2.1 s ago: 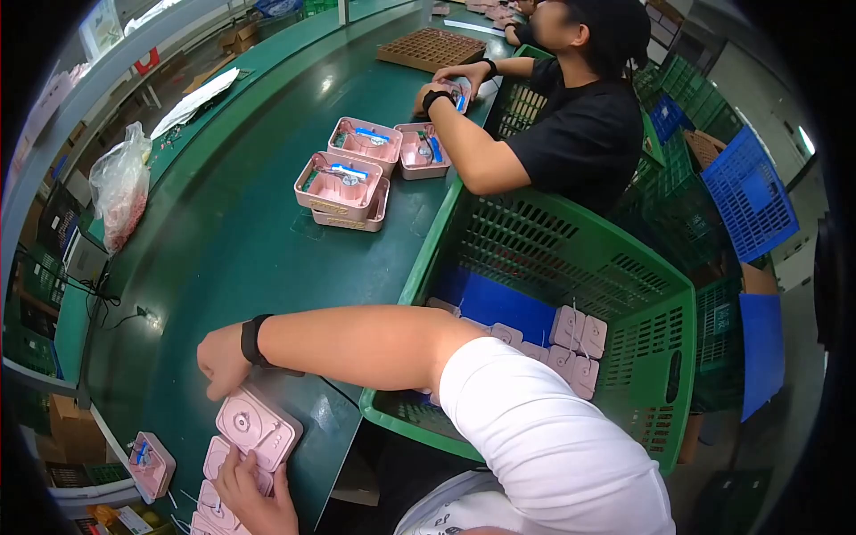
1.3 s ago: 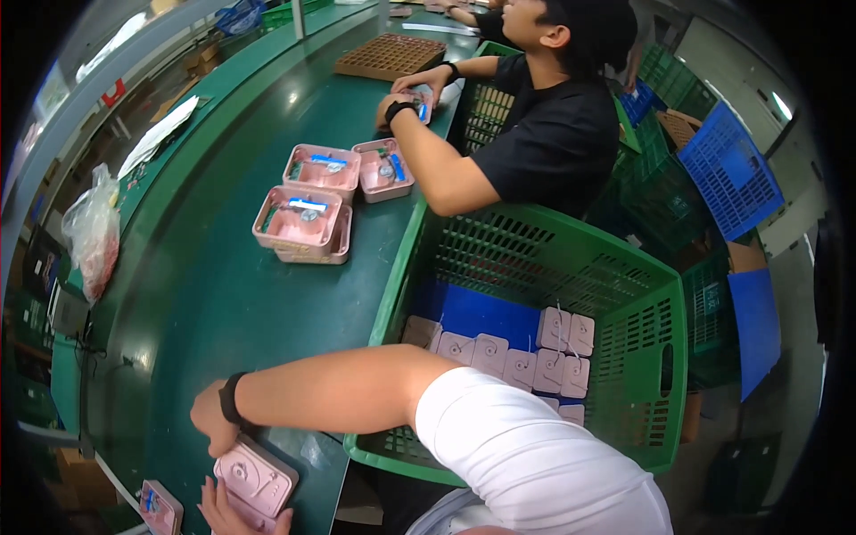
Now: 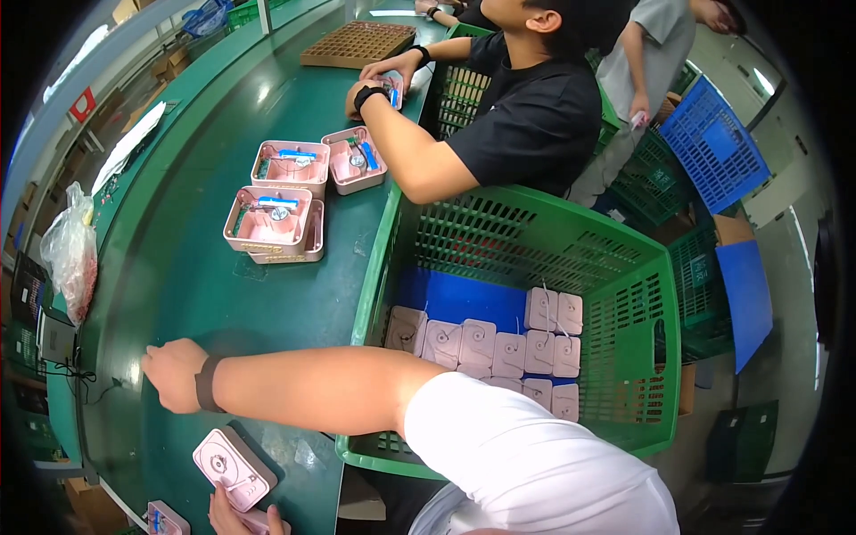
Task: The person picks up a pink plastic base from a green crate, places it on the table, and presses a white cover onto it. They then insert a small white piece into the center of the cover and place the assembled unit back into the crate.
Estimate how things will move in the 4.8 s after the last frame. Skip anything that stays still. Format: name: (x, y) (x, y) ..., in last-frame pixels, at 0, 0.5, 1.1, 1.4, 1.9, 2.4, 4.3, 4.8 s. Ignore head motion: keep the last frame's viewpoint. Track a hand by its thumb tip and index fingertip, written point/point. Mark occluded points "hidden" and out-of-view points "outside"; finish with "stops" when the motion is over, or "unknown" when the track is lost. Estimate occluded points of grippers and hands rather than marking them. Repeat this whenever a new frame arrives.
pink plastic casing: (234, 468) (234, 468) (221, 454) (199, 440) stops
left hand: (270, 512)/(217, 488) (269, 510)/(213, 488) (229, 486)/(211, 466) (177, 448)/(174, 437) (174, 441)/(179, 436) (189, 436)/(184, 426) stops
right hand: (167, 391)/(168, 379) (191, 426)/(195, 416) (201, 424)/(207, 418) (192, 406)/(203, 399) (184, 403)/(179, 395) (187, 403)/(179, 399) stops

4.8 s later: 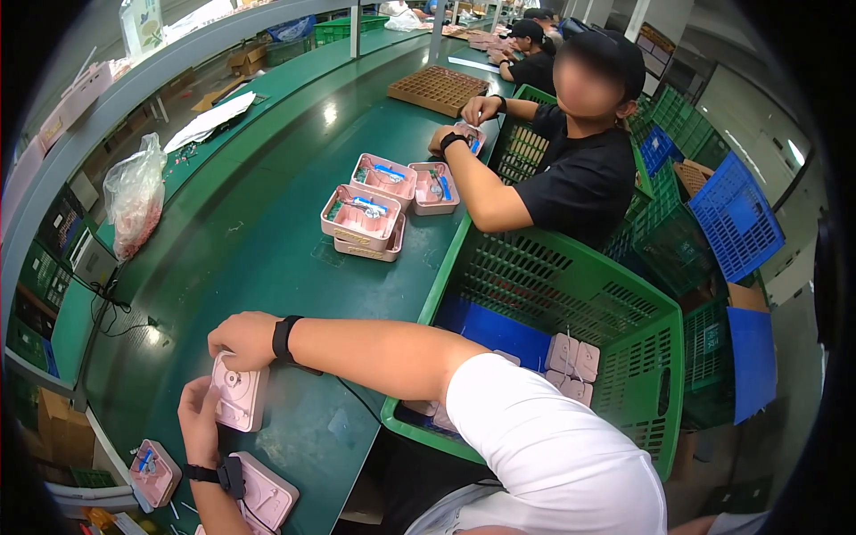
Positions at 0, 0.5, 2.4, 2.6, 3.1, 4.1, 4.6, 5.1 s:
right hand: (229, 363)/(220, 356) (227, 366)/(219, 357) (228, 365)/(219, 357) (228, 365)/(219, 357) (228, 365)/(219, 355) (236, 308)/(234, 299) (225, 363)/(218, 353) (230, 369)/(232, 360)

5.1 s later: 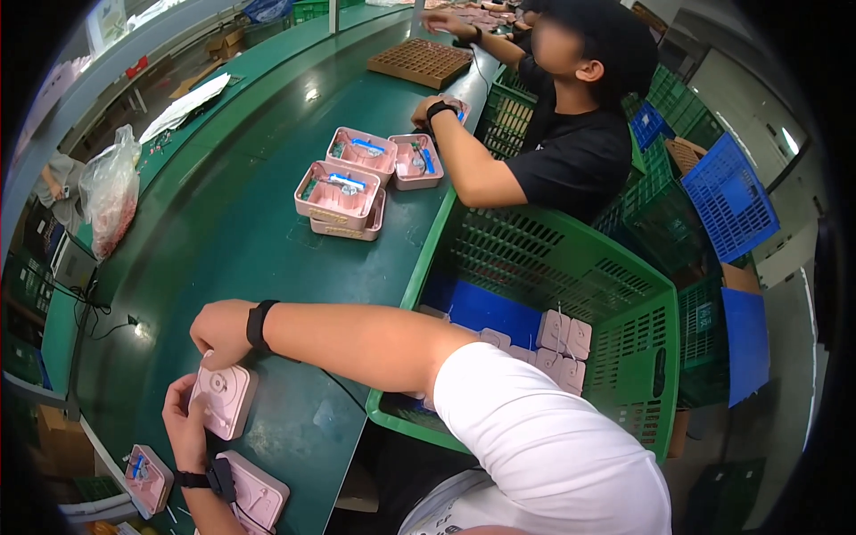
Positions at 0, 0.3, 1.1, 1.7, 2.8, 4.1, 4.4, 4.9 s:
left hand: (201, 395)/(196, 379) (203, 392)/(197, 379) (205, 390)/(200, 378) (205, 387)/(201, 376) (201, 398)/(193, 378) (209, 393)/(199, 377) (215, 393)/(205, 378) (222, 387)/(209, 374)

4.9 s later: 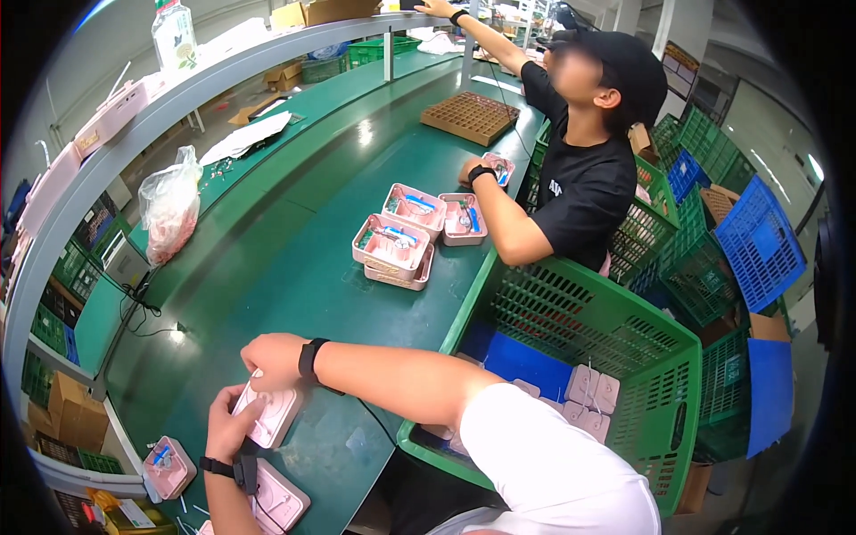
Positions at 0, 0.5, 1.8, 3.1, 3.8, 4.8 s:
right hand: (260, 383)/(261, 373) (260, 383)/(261, 371) (256, 387)/(257, 379) (256, 363)/(257, 351) (277, 396)/(276, 387) (264, 392)/(261, 389)

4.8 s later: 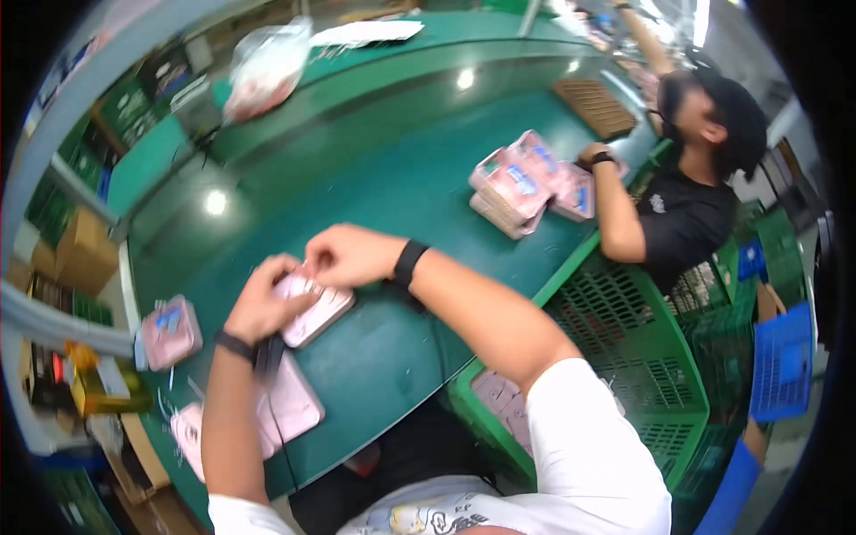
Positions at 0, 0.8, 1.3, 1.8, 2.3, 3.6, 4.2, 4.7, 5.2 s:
left hand: (316, 300)/(303, 277) (313, 294)/(299, 277) (311, 293)/(298, 276) (309, 298)/(296, 280) (310, 297)/(296, 279) (288, 294)/(276, 278) (291, 293)/(293, 263) stops
right hand: (319, 279)/(316, 274) (323, 286)/(329, 270) (323, 287)/(328, 270) (323, 289)/(327, 272) (323, 292)/(325, 272) (310, 285)/(312, 268) (315, 288)/(303, 284) stops

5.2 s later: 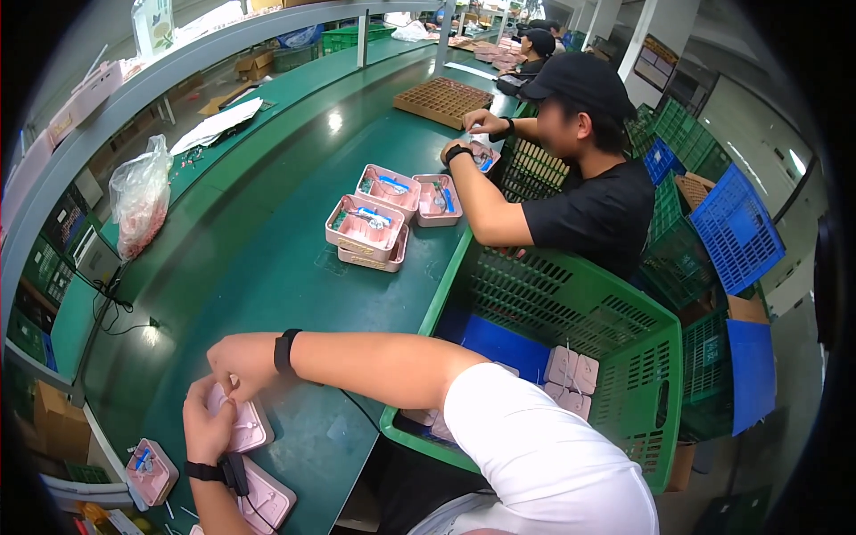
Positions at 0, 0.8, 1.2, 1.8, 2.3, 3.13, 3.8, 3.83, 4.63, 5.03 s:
pink plastic casing: (241, 416) (228, 426) (228, 423) (225, 424) (228, 401) (219, 377) (247, 337) (255, 327) (332, 286) (332, 286)
pink plastic casing: (262, 495) (262, 495) (262, 495) (262, 495) (262, 495) (262, 495) (262, 495) (262, 495) (262, 495) (252, 433)
left hand: (226, 404)/(215, 379) (238, 408)/(228, 372) (237, 403)/(229, 371) (236, 412)/(221, 374) (205, 397)/(185, 372) (200, 378)/(204, 376) (212, 381)/(217, 378) (212, 382)/(217, 379) (236, 490)/(181, 440) (263, 455)/(203, 394)
right hand: (238, 398)/(230, 395) (243, 396)/(239, 393) (241, 392)/(238, 388) (231, 405)/(223, 383) (238, 420)/(195, 377) (207, 341)/(216, 338) (253, 360)/(236, 305) (259, 348)/(248, 295) (240, 393)/(240, 378) (252, 429)/(243, 418)

